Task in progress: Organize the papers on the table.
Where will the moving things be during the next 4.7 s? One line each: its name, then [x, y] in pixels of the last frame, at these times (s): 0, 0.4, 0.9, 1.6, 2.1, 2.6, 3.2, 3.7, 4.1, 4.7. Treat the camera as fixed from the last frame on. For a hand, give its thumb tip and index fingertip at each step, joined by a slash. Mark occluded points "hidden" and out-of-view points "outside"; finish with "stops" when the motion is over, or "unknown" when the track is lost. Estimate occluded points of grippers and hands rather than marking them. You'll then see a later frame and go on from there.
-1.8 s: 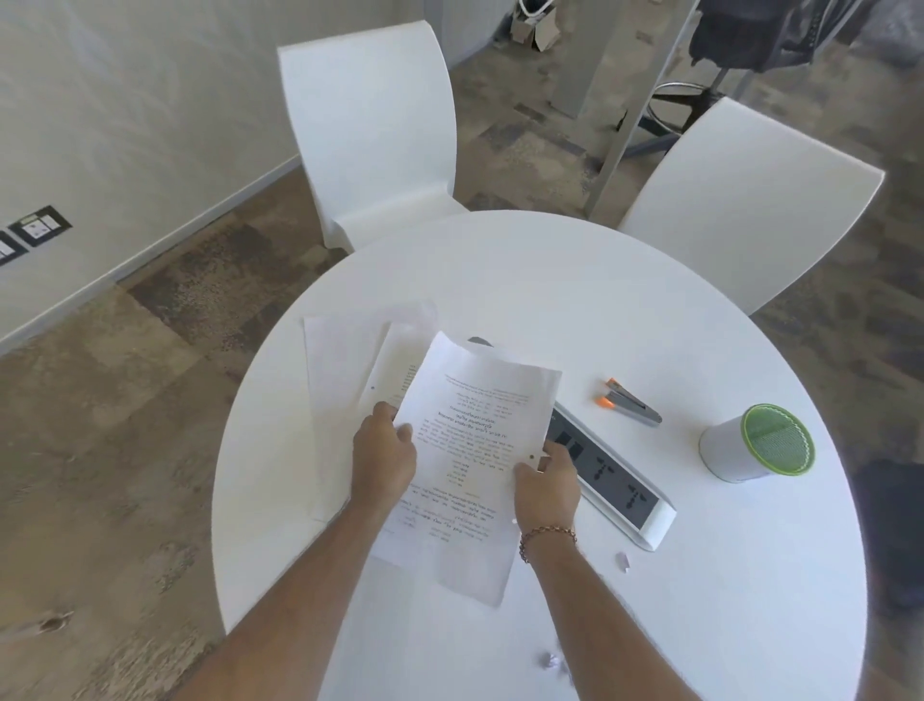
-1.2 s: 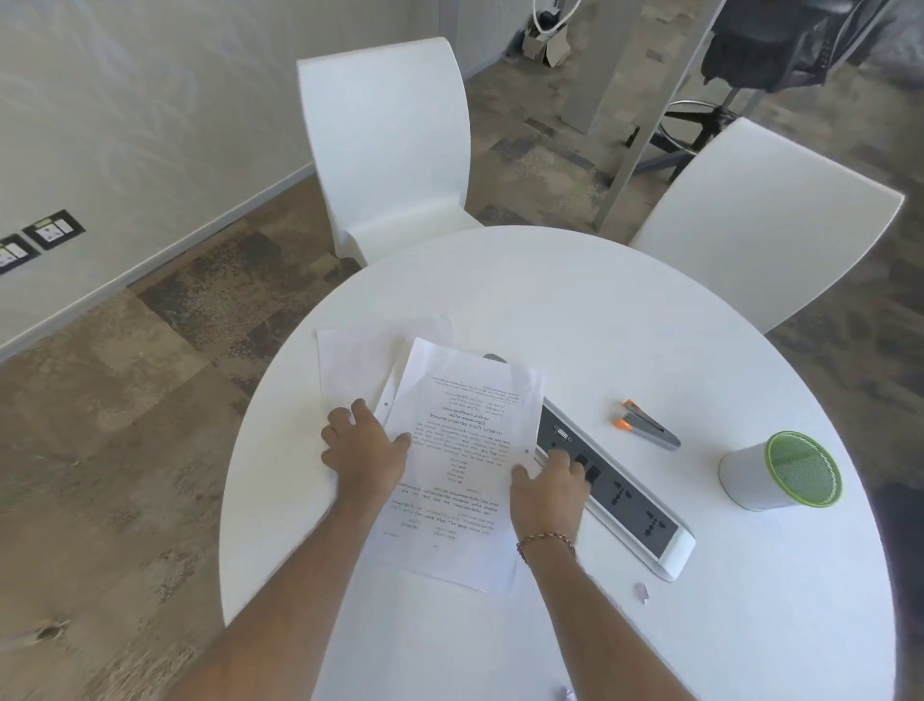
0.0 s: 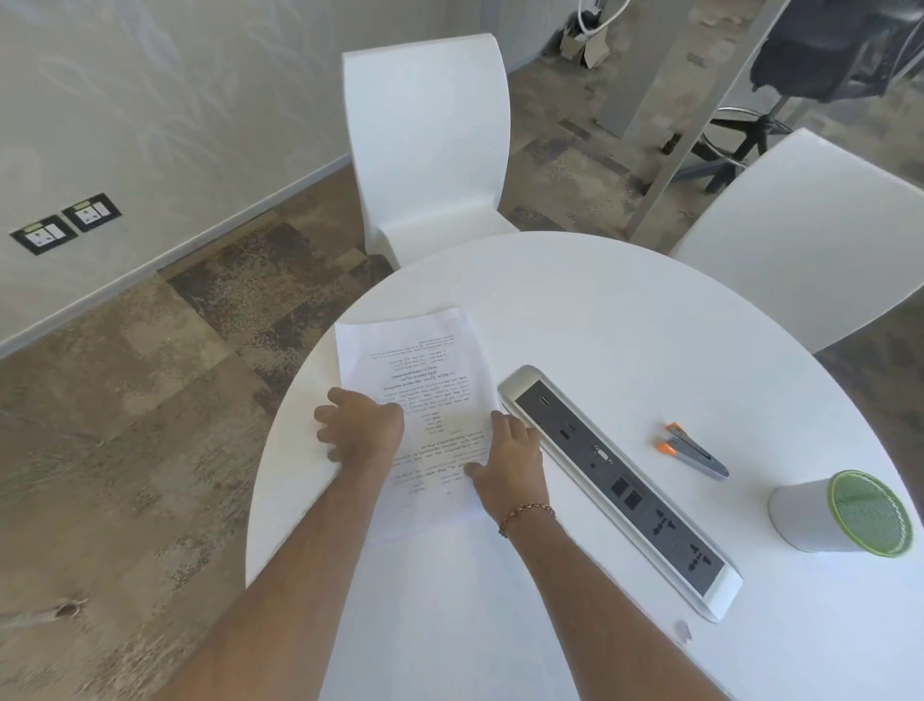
stack of printed papers: [423, 422] [428, 439] [436, 448] [565, 435] [572, 499] [561, 575] [589, 474] [579, 466] [564, 511] [600, 577]
left hand: [385, 415]/[345, 406] [375, 435]/[369, 435] [391, 442]/[398, 423] [480, 435]/[492, 411] [494, 402]/[488, 440] [482, 373]/[450, 422] [530, 467]/[522, 428] [486, 474]/[504, 451] [472, 486]/[475, 441] [451, 534]/[443, 494]
right hand: [474, 461]/[493, 416] [473, 479]/[499, 431] [484, 493]/[507, 443] [627, 471]/[639, 456] [631, 506]/[625, 487] [621, 564]/[610, 530] [649, 502]/[644, 474] [628, 505]/[626, 493] [649, 525]/[642, 498] [646, 510]/[610, 481]

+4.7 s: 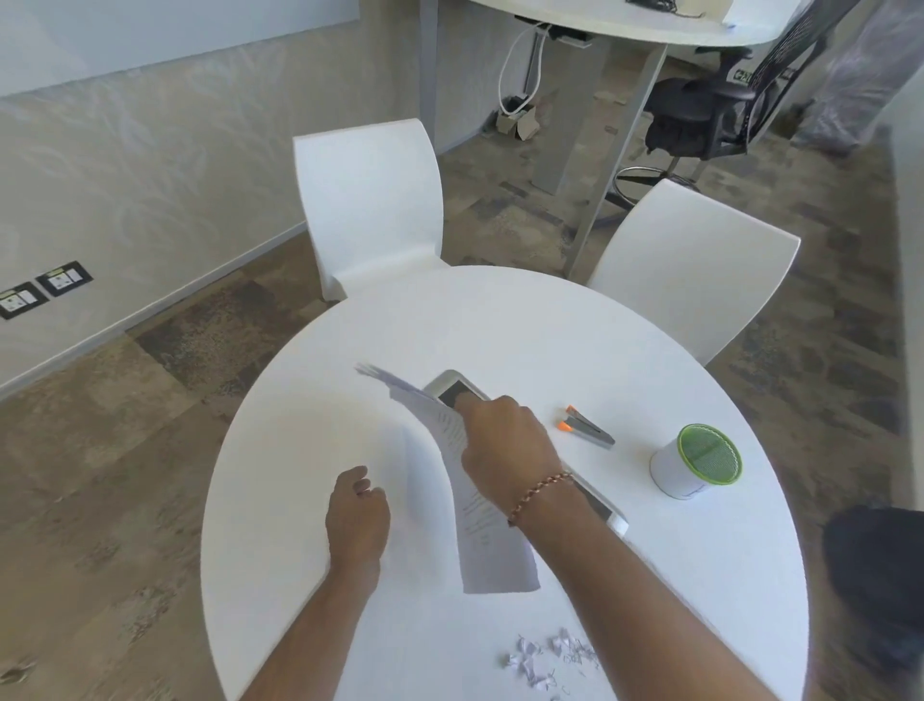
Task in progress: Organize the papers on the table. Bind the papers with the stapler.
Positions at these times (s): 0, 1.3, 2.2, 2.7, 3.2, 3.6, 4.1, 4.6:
stack of printed papers: [465, 484] [429, 493] [443, 478] [469, 496] [476, 505] [486, 504] [503, 524] [496, 502]
grey and orange stapler: [585, 428] [581, 422] [574, 350] [513, 329] [499, 338] [499, 340] [526, 327] [545, 332]
left hand: [374, 495]/[369, 467] [387, 415]/[401, 417] [417, 396]/[403, 428] [447, 404]/[454, 433] [464, 402]/[460, 429] [468, 406]/[477, 421] [491, 403]/[495, 424] [476, 394]/[486, 417]
right hand: [493, 431]/[471, 417] [596, 440]/[591, 431] [577, 347]/[574, 350] [543, 304]/[534, 307] [509, 321]/[513, 338] [492, 319]/[483, 324] [529, 289]/[512, 332] [602, 275]/[591, 279]

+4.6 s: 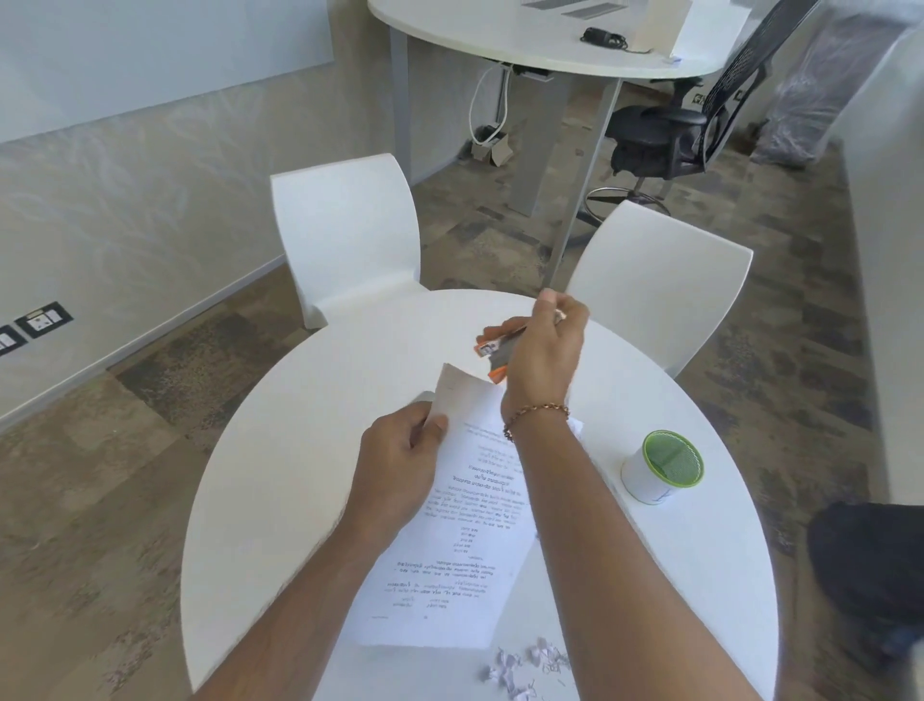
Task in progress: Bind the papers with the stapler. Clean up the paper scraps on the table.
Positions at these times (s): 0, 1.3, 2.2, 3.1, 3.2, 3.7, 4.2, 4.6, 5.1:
stack of printed papers: [462, 513] [481, 481] [447, 370] [330, 439] [327, 446] stops
grey and orange stapler: [504, 351] [563, 439] [534, 376] [407, 505] [400, 510] [397, 521] [461, 496] [537, 474] [560, 422]
left hand: [439, 412]/[450, 434] [472, 352]/[493, 325] [376, 439]/[389, 435] [265, 479]/[275, 461] [257, 483]/[269, 461] [257, 471]/[250, 454] [371, 447]/[375, 437] [469, 448]/[472, 440] [517, 435]/[519, 425]
right hand: [548, 298]/[538, 301] [505, 372]/[503, 377] [520, 310]/[525, 310] [401, 487]/[394, 481] [397, 492]/[389, 486] [397, 476]/[402, 475] [460, 477]/[455, 455] [535, 466]/[527, 455] [570, 445]/[554, 426]

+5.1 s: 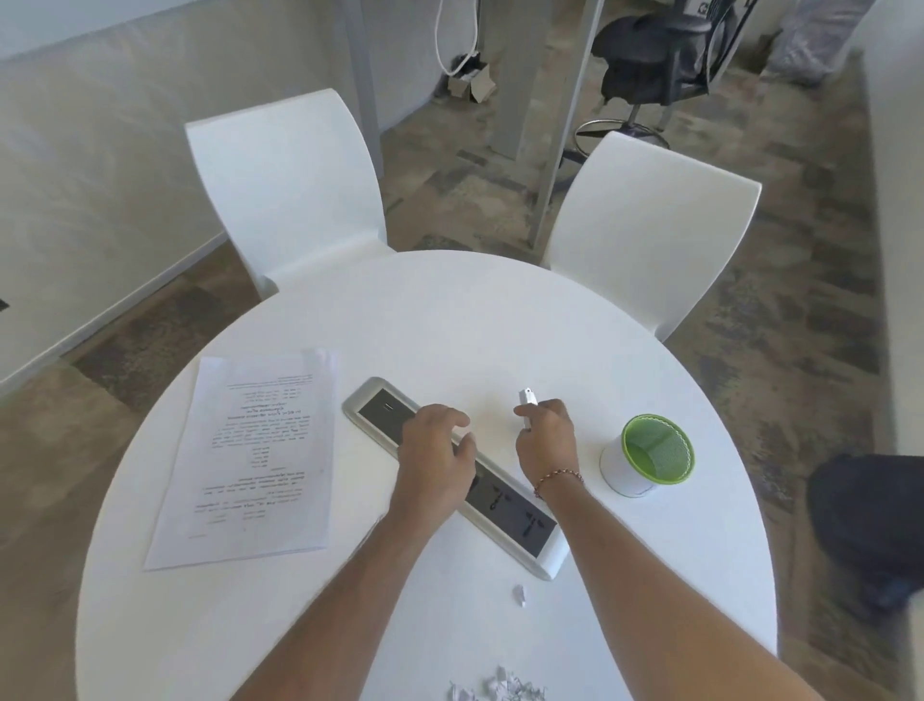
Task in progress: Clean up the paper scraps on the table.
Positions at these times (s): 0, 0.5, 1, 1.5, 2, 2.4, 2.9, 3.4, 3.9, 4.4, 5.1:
grey and orange stapler: [528, 406] [527, 387] [535, 399] stops
pile of paper scraps: [495, 687] [495, 687] [495, 687] [495, 687] [495, 687] [495, 687] [495, 687] [486, 680] [484, 684] [474, 680] [478, 660]
left hand: [467, 434]/[471, 421] [469, 434]/[471, 422] [465, 450]/[468, 439] [459, 549]/[465, 532] [464, 607]/[470, 586] [449, 620]/[455, 594] [407, 683]/[407, 656] outside outside/[432, 678] outside/[423, 677] [425, 696]/[445, 649]
right hand: [539, 434]/[521, 412] [542, 414]/[522, 399] [530, 443]/[516, 425] [535, 594]/[514, 584] outside/[485, 689] [567, 688]/[540, 644] outside/[555, 664] outside outside/[505, 690] outside/[472, 667] [514, 691]/[492, 684]

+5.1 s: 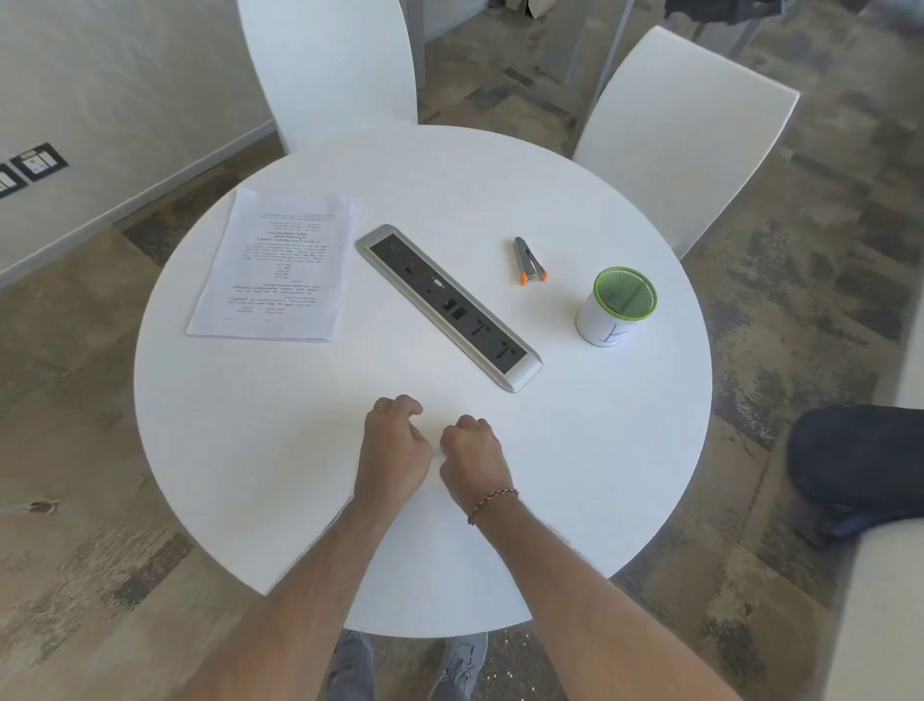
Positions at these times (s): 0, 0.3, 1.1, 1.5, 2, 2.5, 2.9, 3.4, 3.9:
pile of paper scraps: [445, 448] [467, 440] [634, 286] [618, 285] [457, 449] stops
left hand: [395, 432]/[416, 410] [396, 422]/[418, 403] [424, 391]/[448, 376] [412, 390]/[434, 374] [421, 393]/[437, 378] [415, 401]/[435, 387] [419, 413]/[440, 400] [420, 415]/[440, 400] [405, 426]/[425, 409]
right hand: [467, 456]/[451, 452] [473, 441]/[464, 436] [632, 293]/[625, 285] [635, 296]/[622, 300] [631, 307]/[613, 297] [556, 380]/[589, 356] [511, 398]/[548, 370] [454, 461]/[489, 434] [535, 386]/[584, 369]

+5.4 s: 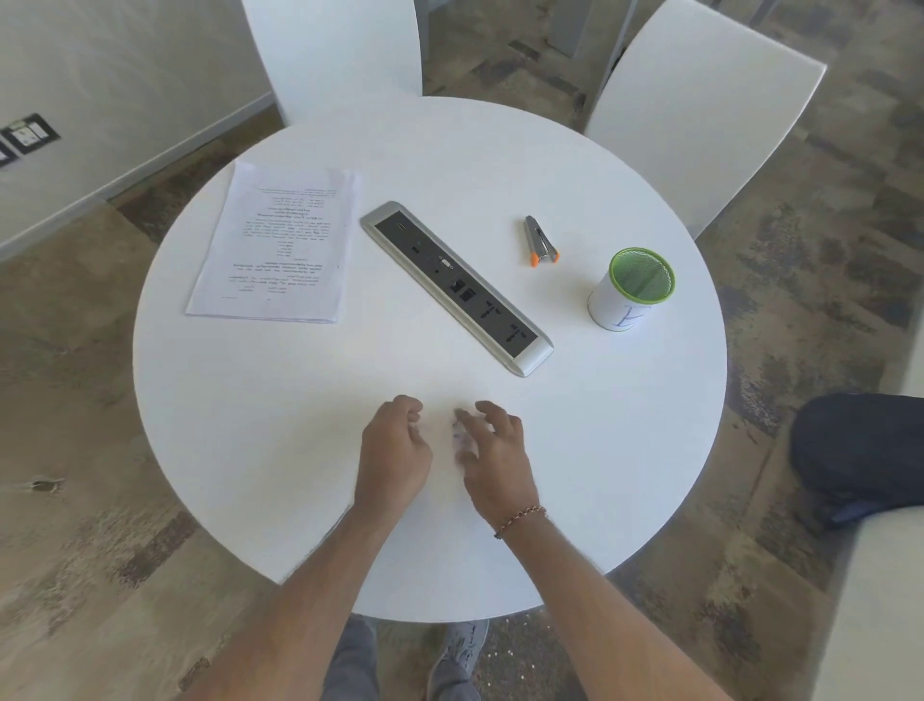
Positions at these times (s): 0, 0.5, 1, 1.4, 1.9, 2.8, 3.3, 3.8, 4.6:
pile of paper scraps: [462, 437] [467, 436] [466, 428] [511, 409] [654, 277] [474, 437] stops
left hand: [399, 431]/[417, 410] [395, 424]/[419, 404] [397, 432]/[419, 409] [400, 428]/[423, 405] [441, 389]/[459, 372] [446, 378]/[463, 362] [424, 388]/[445, 372] [386, 424]/[404, 403] [415, 423]/[436, 400]
right hand: [476, 451]/[458, 414] [496, 447]/[472, 443] [488, 432]/[479, 435] [513, 399]/[510, 398] [653, 266]/[657, 263] [665, 265]/[637, 255] [568, 408]/[562, 380] [517, 445]/[513, 408] [485, 441]/[471, 437]

